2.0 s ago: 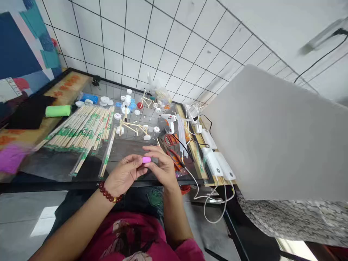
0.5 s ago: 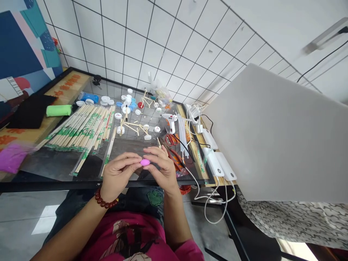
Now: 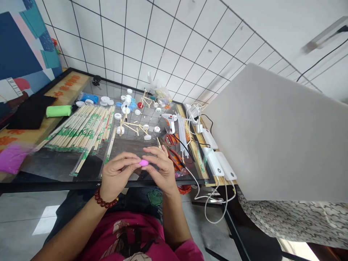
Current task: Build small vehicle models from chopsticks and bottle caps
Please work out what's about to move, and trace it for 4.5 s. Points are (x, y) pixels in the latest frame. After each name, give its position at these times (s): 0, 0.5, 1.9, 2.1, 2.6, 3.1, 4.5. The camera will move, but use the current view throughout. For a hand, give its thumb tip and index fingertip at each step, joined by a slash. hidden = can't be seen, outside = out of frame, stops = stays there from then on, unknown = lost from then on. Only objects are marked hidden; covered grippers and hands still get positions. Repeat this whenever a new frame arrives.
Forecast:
left hand: (140, 163)/(142, 163) (139, 162)/(141, 160) (140, 166)/(139, 162) (141, 167)/(139, 163) (145, 164)/(145, 160) (147, 167)/(146, 166) (140, 157)/(143, 162)

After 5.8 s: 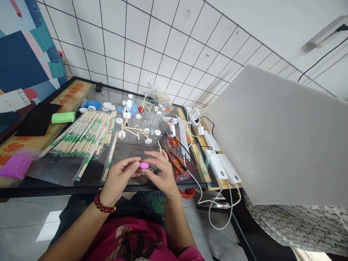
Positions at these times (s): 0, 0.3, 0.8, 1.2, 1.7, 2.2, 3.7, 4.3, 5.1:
left hand: (141, 164)/(142, 161) (142, 168)/(144, 166) (141, 168)/(144, 167) (140, 169)/(144, 166) (139, 171)/(141, 165) (140, 170)/(141, 163) (149, 167)/(148, 167) (151, 169)/(150, 168) (148, 165)/(147, 163)
right hand: (142, 168)/(142, 164) (144, 169)/(142, 164) (144, 170)/(142, 164) (143, 170)/(143, 166) (141, 173)/(141, 168) (142, 172)/(143, 167) (147, 170)/(144, 167) (148, 170)/(146, 167) (144, 179)/(152, 157)

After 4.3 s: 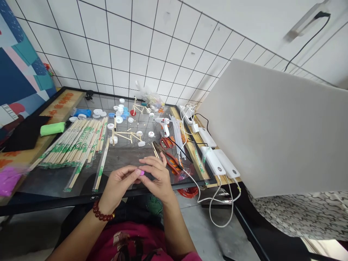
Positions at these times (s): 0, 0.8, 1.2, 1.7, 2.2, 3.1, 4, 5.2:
small pink clay lump: (141, 173) (137, 167) (139, 172) (140, 177) (136, 177) (140, 173) (141, 175) (134, 177)
left hand: (142, 172)/(142, 172) (137, 168)/(138, 166) (140, 174)/(140, 168) (145, 178)/(145, 175) (144, 178)/(143, 178) (138, 172)/(140, 173) (140, 180)/(140, 171) (137, 179)/(138, 174)
right hand: (140, 173)/(138, 171) (135, 183)/(142, 160) (141, 176)/(138, 169) (141, 178)/(137, 173) (139, 178)/(135, 174) (137, 178)/(138, 166) (141, 177)/(139, 171) (137, 178)/(133, 175)

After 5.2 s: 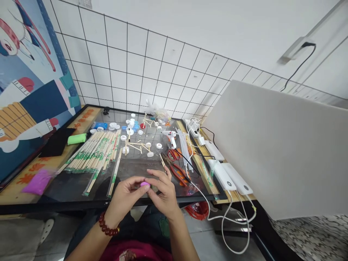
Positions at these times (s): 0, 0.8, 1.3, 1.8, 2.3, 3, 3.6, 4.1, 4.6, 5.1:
small pink clay lump: (145, 185) (144, 181) (147, 177) (142, 178) (140, 179) (138, 180) (138, 179) (138, 179) (142, 179) (142, 181)
left hand: (148, 186)/(149, 183) (149, 182)/(148, 183) (139, 170)/(144, 172) (138, 175)/(141, 174) (139, 184)/(140, 176) (138, 180)/(140, 175) (141, 181)/(141, 181) (131, 171)/(138, 174) (141, 182)/(142, 174) (142, 184)/(143, 179)
right hand: (148, 186)/(144, 182) (145, 189)/(147, 178) (147, 180)/(147, 175) (143, 180)/(142, 174) (141, 182)/(139, 176) (141, 181)/(138, 176) (140, 182)/(137, 178) (141, 182)/(138, 177) (143, 181)/(141, 176) (144, 183)/(141, 178)

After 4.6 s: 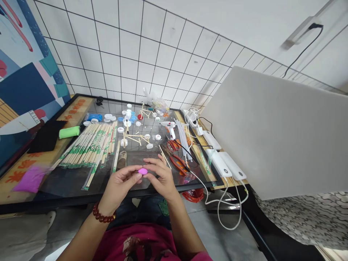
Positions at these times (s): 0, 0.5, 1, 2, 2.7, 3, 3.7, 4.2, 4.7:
small pink clay lump: (143, 171) (144, 173) (143, 170) (140, 151) (141, 156) (141, 155) (143, 156) stops
left hand: (142, 174)/(142, 167) (143, 176)/(144, 171) (140, 168)/(139, 166) (146, 152)/(145, 150) (146, 156)/(145, 155) (145, 156)/(144, 155) (143, 151)/(143, 154) (143, 153)/(144, 157) (141, 155)/(143, 156)
right hand: (144, 173)/(142, 169) (146, 175)/(142, 170) (145, 172)/(142, 167) (147, 152)/(140, 149) (145, 157)/(140, 153) (145, 157)/(140, 153) (144, 157)/(141, 153) (143, 159)/(141, 154) (144, 160)/(142, 155)

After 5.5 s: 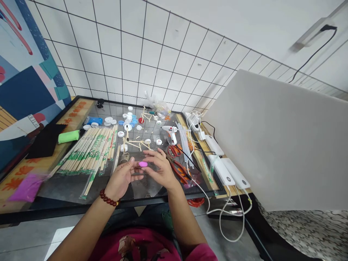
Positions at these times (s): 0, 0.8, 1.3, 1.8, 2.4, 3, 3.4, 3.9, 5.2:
small pink clay lump: (143, 164) (144, 165) (143, 165) (141, 166) (160, 138) (146, 150) (155, 142) (143, 144) (142, 144)
left hand: (136, 158)/(142, 164) (140, 164)/(142, 164) (145, 167)/(145, 164) (144, 166)/(143, 166) (125, 145)/(116, 134) (130, 138)/(128, 136) (124, 143)/(115, 135) (142, 141)/(142, 146) (145, 141)/(143, 149)
right hand: (144, 167)/(142, 162) (144, 166)/(142, 163) (144, 167)/(141, 163) (142, 169)/(139, 164) (159, 141)/(160, 137) (147, 153)/(146, 148) (155, 145)/(155, 141) (143, 147)/(143, 143) (144, 147)/(143, 143)

